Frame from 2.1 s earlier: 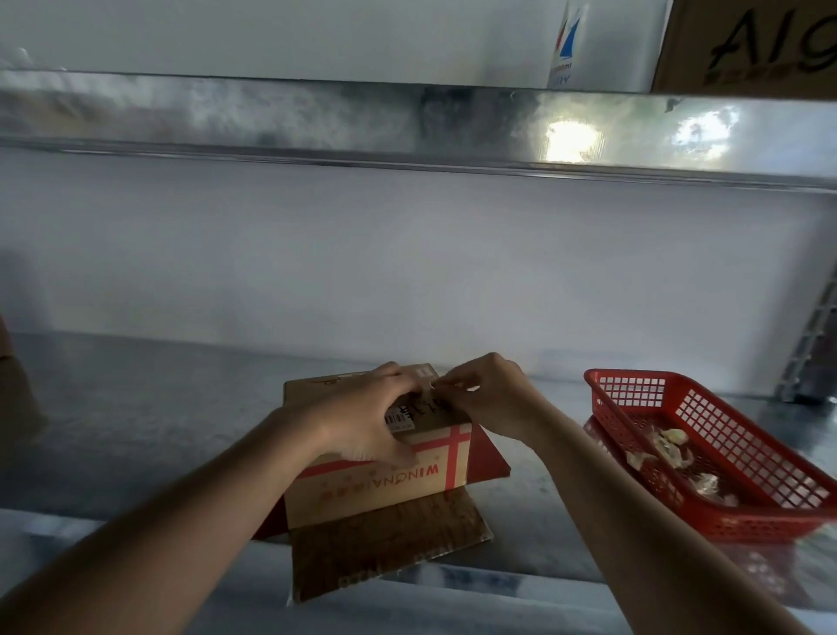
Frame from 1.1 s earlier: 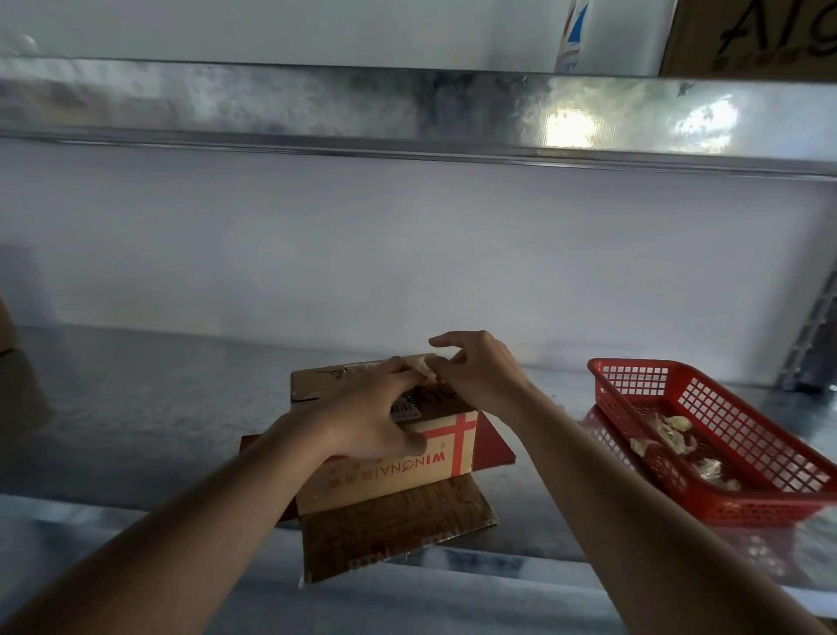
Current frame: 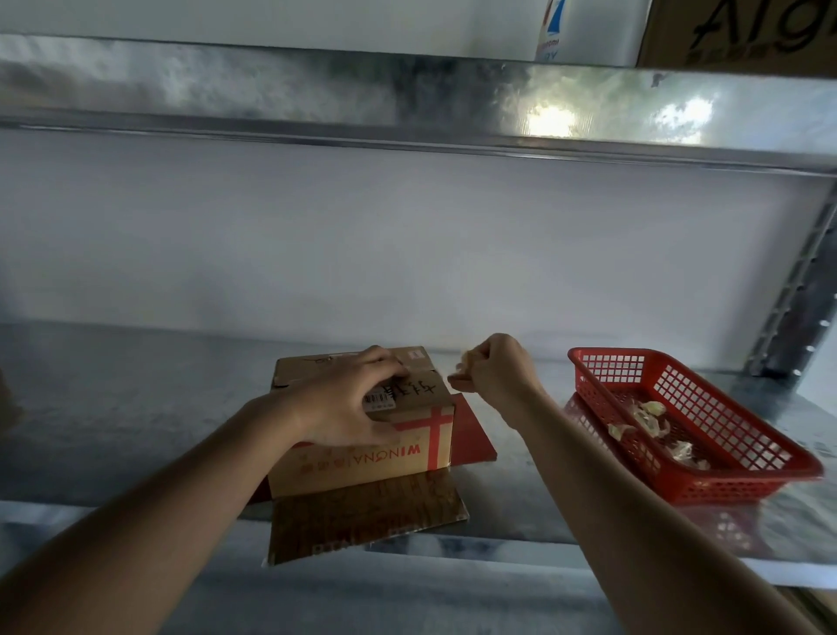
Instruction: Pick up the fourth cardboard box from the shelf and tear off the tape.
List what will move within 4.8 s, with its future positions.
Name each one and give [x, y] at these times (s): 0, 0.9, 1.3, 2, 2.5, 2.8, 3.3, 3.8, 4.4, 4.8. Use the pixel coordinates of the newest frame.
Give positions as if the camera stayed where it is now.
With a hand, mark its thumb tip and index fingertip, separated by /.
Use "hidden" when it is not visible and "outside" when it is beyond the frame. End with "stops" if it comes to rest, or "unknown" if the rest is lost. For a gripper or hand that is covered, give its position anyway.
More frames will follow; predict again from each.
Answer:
cardboard box with red stripes and barcode label: [364, 429] [364, 430] [363, 434] [351, 426] [349, 425] [354, 421] [426, 431] [516, 456] [513, 455] [495, 447]
left hand: [411, 437]/[414, 373] [424, 432]/[417, 370] [417, 438]/[421, 376] [425, 409]/[406, 394] [430, 406]/[442, 368] [444, 406]/[445, 365] [535, 423]/[494, 395] [639, 442]/[578, 378] [547, 446]/[462, 367] [495, 418]/[417, 402]
right hand: [479, 368]/[468, 371] [446, 380]/[457, 369] [450, 392]/[457, 387] [462, 387]/[456, 378] [446, 410]/[440, 400] [457, 392]/[462, 388] [538, 381]/[536, 366] [655, 413]/[652, 412] [587, 371]/[582, 384] [563, 376]/[543, 367]

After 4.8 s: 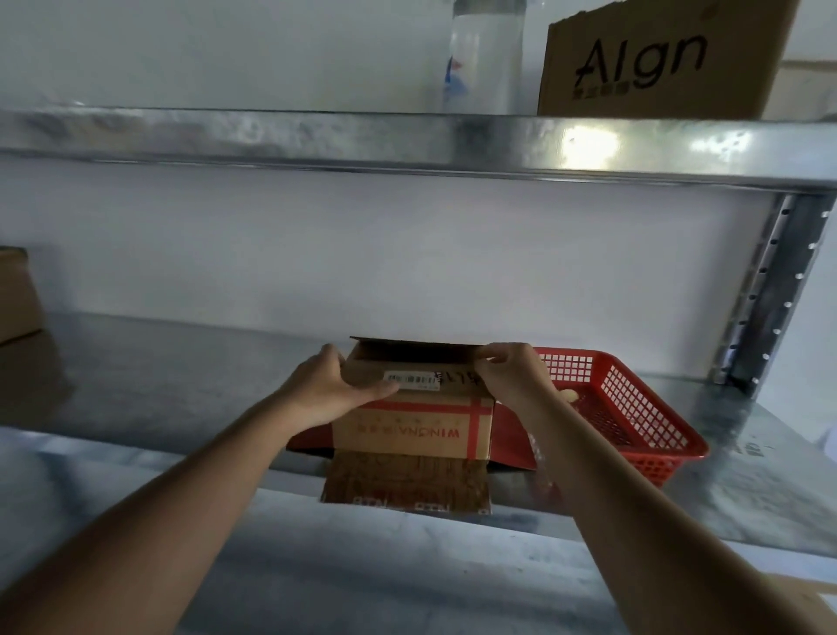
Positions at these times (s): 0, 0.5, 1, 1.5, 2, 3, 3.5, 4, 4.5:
cardboard box with red stripes and barcode label: [413, 416] [417, 414] [404, 381] [398, 390] [392, 386] [386, 349] [374, 334] [373, 400] [359, 406]
left hand: [401, 385]/[353, 376] [395, 405]/[374, 370] [372, 390]/[353, 325] [363, 362]/[343, 380] [368, 363]/[371, 353] [306, 335]/[299, 305] [292, 313]/[288, 296] [318, 384]/[312, 387] [332, 419]/[338, 379]
right hand: [482, 361]/[468, 354] [436, 354]/[481, 325] [411, 335]/[482, 287] [399, 365]/[456, 310] [438, 327]/[448, 308] [461, 314]/[502, 305] [443, 305]/[485, 321] [439, 391]/[462, 386] [331, 416]/[356, 382]

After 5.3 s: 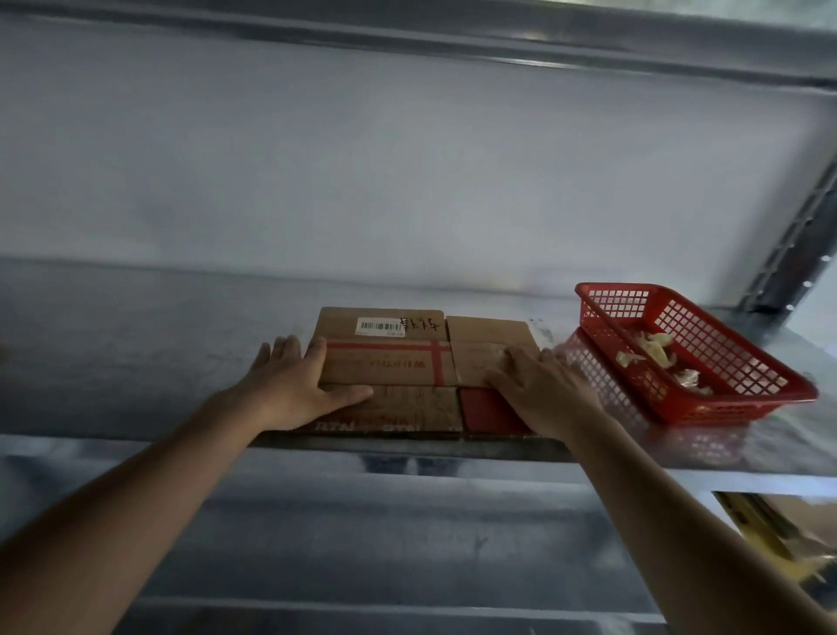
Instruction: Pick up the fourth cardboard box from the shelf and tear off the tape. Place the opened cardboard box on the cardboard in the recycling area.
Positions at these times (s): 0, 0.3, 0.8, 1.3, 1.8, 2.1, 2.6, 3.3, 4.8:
cardboard box with red stripes and barcode label: [421, 373] [432, 376] [436, 386] [482, 574] outside outside outside outside [815, 508]
left hand: [370, 387]/[321, 331] [373, 389]/[354, 361] [367, 401]/[323, 343] [388, 553]/[345, 402] outside/[629, 599] outside outside outside [832, 539]/[788, 487]
right hand: [486, 374]/[505, 357] [494, 374]/[524, 369] [502, 408]/[545, 351] [596, 615]/[673, 515] outside outside outside outside outside/[813, 488]

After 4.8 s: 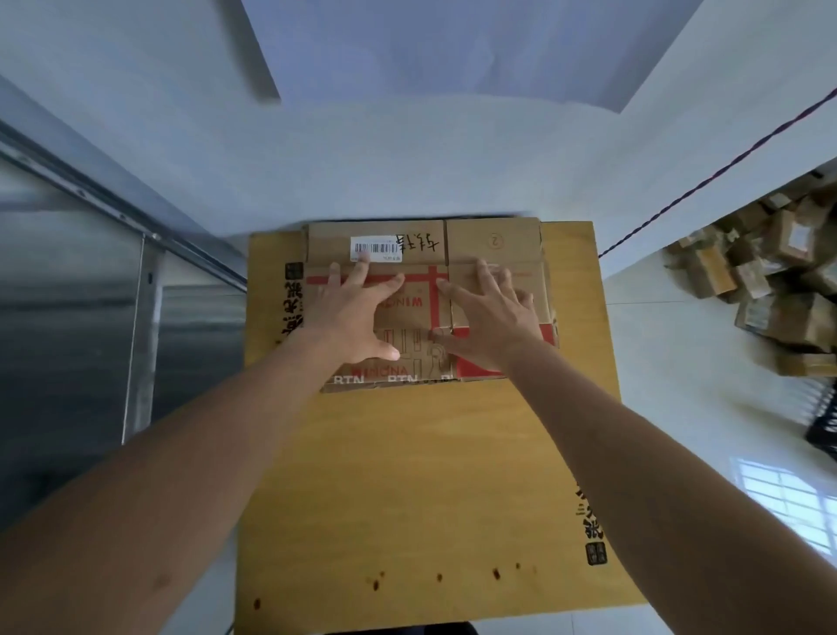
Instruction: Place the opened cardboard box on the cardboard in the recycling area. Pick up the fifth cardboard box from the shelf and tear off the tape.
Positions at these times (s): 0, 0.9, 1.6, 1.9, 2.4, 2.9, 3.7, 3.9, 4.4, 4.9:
cardboard box with red stripes and barcode label: [426, 304] [424, 297] [379, 315] stops
left hand: [402, 358]/[401, 270] [393, 335]/[402, 266] [324, 478]/[293, 348] unknown
right hand: [436, 337]/[439, 272] [438, 328]/[442, 279] [346, 506]/[361, 362] unknown

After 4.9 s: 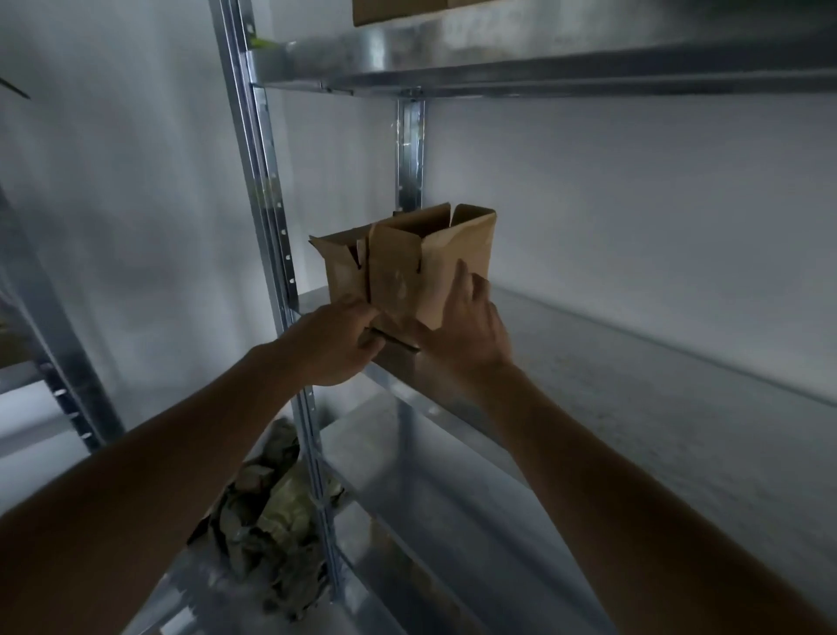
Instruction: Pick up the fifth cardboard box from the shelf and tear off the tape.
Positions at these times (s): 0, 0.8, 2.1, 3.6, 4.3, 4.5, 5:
plain brown narrow cardboard box: [432, 271] [471, 287] outside outside outside outside outside
left hand: [383, 338]/[380, 333] [398, 329]/[411, 315] [740, 486]/[771, 423] outside unknown
right hand: [389, 314]/[449, 261] [469, 287]/[482, 260] outside unknown

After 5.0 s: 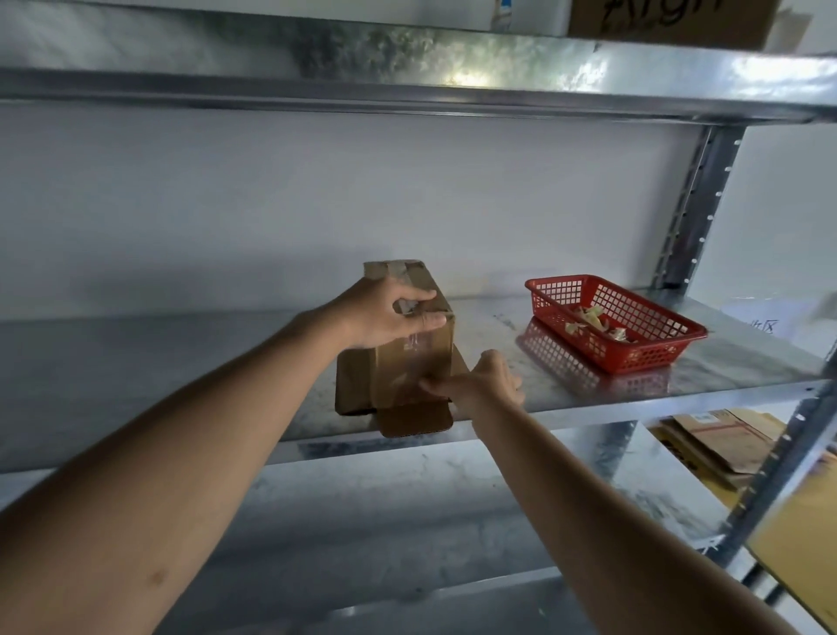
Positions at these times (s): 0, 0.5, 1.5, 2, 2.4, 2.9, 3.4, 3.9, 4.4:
plain brown narrow cardboard box: [405, 347] [406, 351] [438, 355] [427, 363] [425, 362] [412, 359] [414, 359] [420, 359] [422, 364]
left hand: [446, 316]/[433, 292] [410, 301]/[431, 296] [460, 294]/[459, 285] [462, 300]/[448, 289] [465, 300]/[463, 306] [471, 293]/[478, 292] [465, 297]/[480, 297] [474, 295]/[479, 294] [473, 286]/[474, 283]
right hand: [418, 380]/[475, 364] [449, 341]/[444, 315] [509, 310]/[505, 307] [508, 335]/[498, 321] [491, 308]/[499, 311] [495, 312]/[488, 309] [511, 317]/[496, 317] [499, 299]/[495, 282] [492, 293]/[502, 294]

